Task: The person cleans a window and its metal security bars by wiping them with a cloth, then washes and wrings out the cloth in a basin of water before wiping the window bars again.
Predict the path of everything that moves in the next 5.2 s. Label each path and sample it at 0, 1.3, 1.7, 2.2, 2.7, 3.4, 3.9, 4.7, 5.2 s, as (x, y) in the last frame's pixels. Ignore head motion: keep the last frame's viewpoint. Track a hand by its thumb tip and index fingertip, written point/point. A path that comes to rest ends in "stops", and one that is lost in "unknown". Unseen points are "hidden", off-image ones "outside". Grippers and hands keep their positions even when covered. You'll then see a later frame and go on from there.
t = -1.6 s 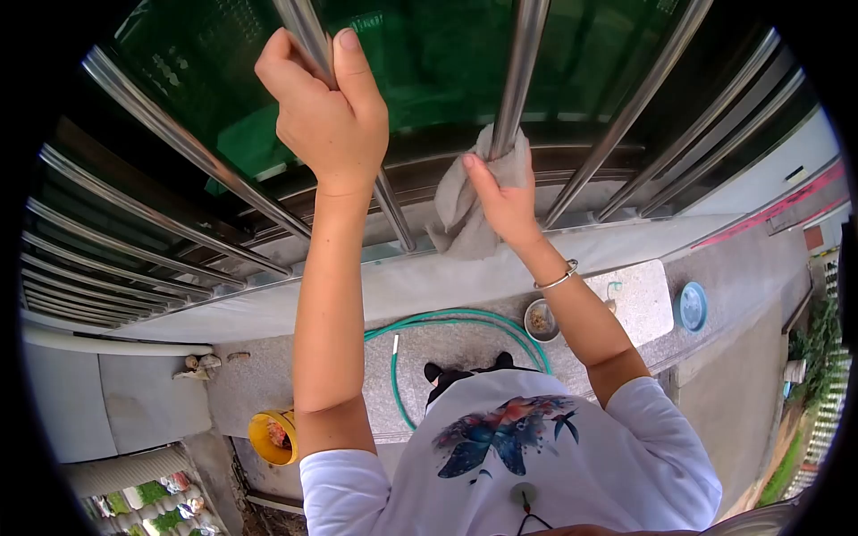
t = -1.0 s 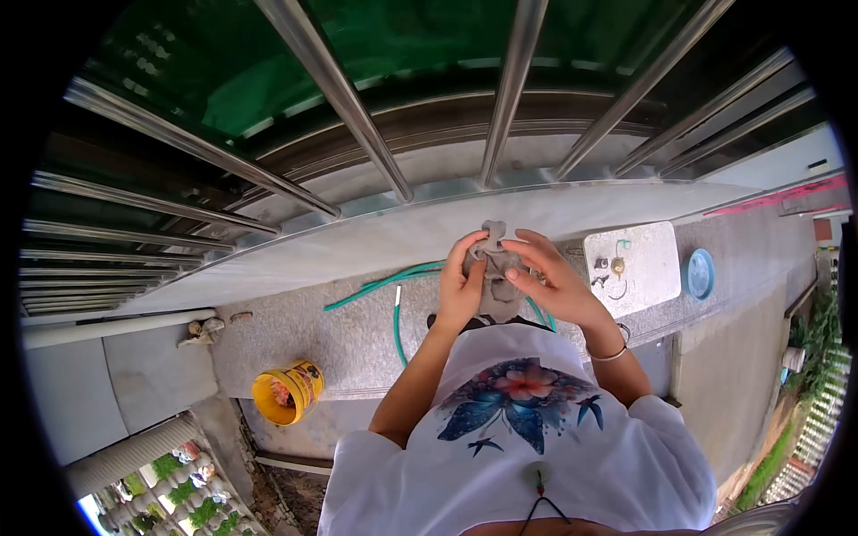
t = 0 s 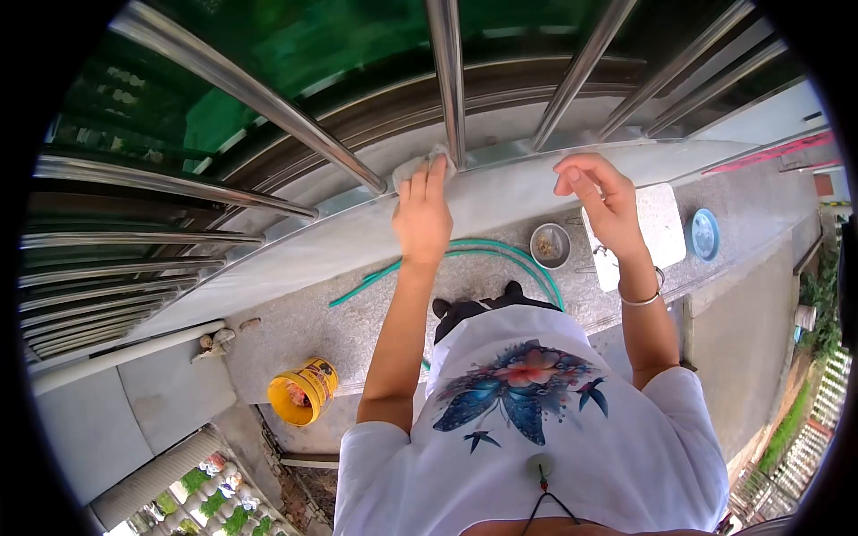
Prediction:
grey cleaning cloth: (418, 169) (658, 283) (703, 266) (757, 239) (752, 239) (695, 237) (724, 237) (726, 236) (740, 234)
left hand: (427, 195)/(432, 160) (676, 263)/(662, 262) (715, 247)/(704, 246) (761, 239)/(757, 231) (754, 236)/(749, 233) (692, 242)/(692, 242) (727, 239)/(726, 236) (728, 237)/(726, 236) (736, 227)/(732, 233)
right hand: (578, 174)/(566, 171) (610, 441)/(604, 437) (691, 395)/(687, 391) (737, 349)/(733, 347) (758, 292)/(756, 291) (719, 254)/(717, 252) (716, 249)/(714, 248) (720, 245)/(724, 241) (746, 239)/(747, 235)

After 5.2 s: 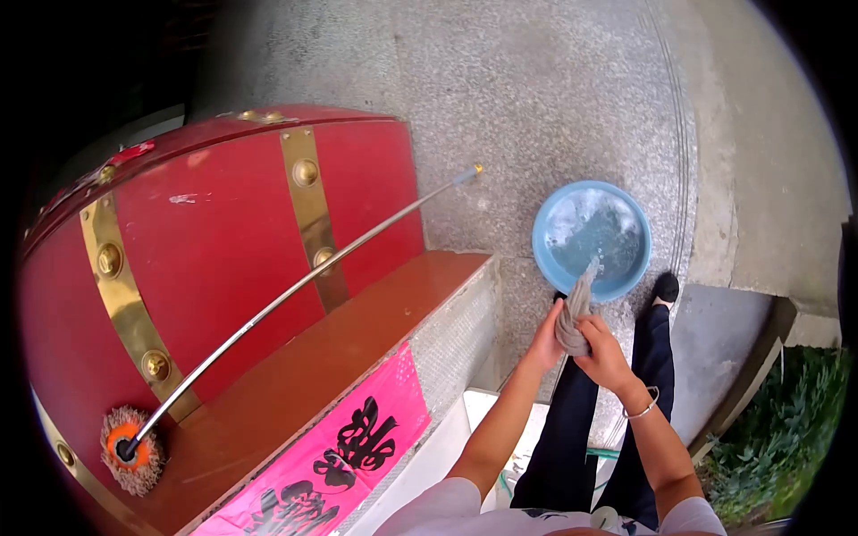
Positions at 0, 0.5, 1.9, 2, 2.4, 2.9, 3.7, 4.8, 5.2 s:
grey cleaning cloth: (575, 315) (582, 376) outside outside outside hidden hidden outside outside
left hand: (556, 301)/(575, 301) (571, 353)/(576, 338) outside outside outside unknown
right hand: (581, 352)/(577, 327) (584, 392)/(577, 345) outside outside unknown

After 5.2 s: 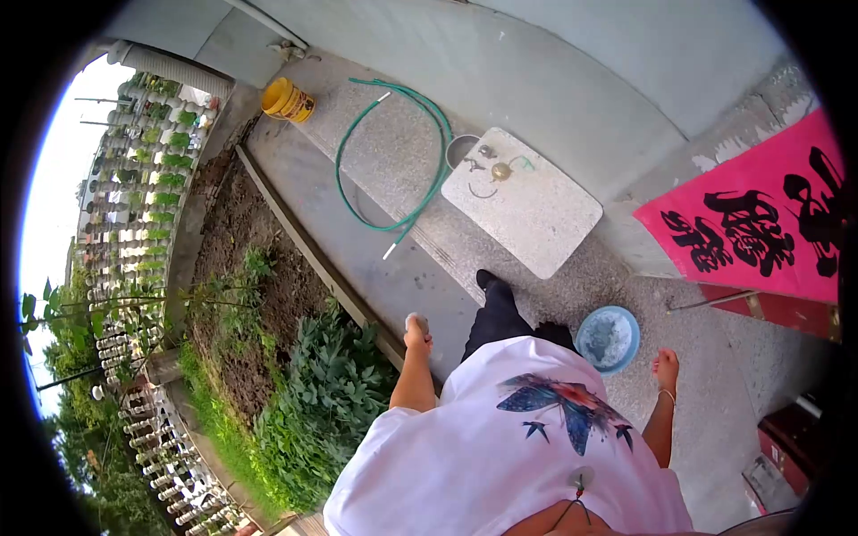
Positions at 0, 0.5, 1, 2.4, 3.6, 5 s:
grey cleaning cloth: (421, 326) (361, 279) (284, 199) (259, 65) outside outside
left hand: (415, 314)/(423, 323) (347, 275)/(360, 277) (261, 203)/(268, 208) (248, 57)/(249, 55) outside outside
right hand: (659, 349)/(656, 349) (543, 198)/(545, 202) (497, 101)/(498, 103) (279, 55)/(274, 64) outside outside

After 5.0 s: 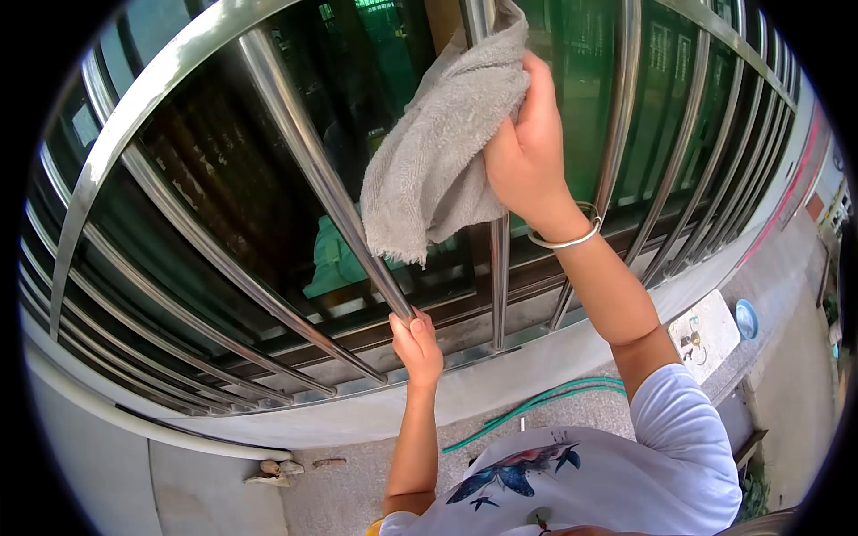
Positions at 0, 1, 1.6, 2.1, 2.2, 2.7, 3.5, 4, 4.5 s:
grey cleaning cloth: (442, 141) (659, 101) (542, 57) outside outside outside (294, 17) (764, 134) (511, 110)
right hand: (481, 114)/(501, 65) (630, 42)/(659, 16) outside unknown

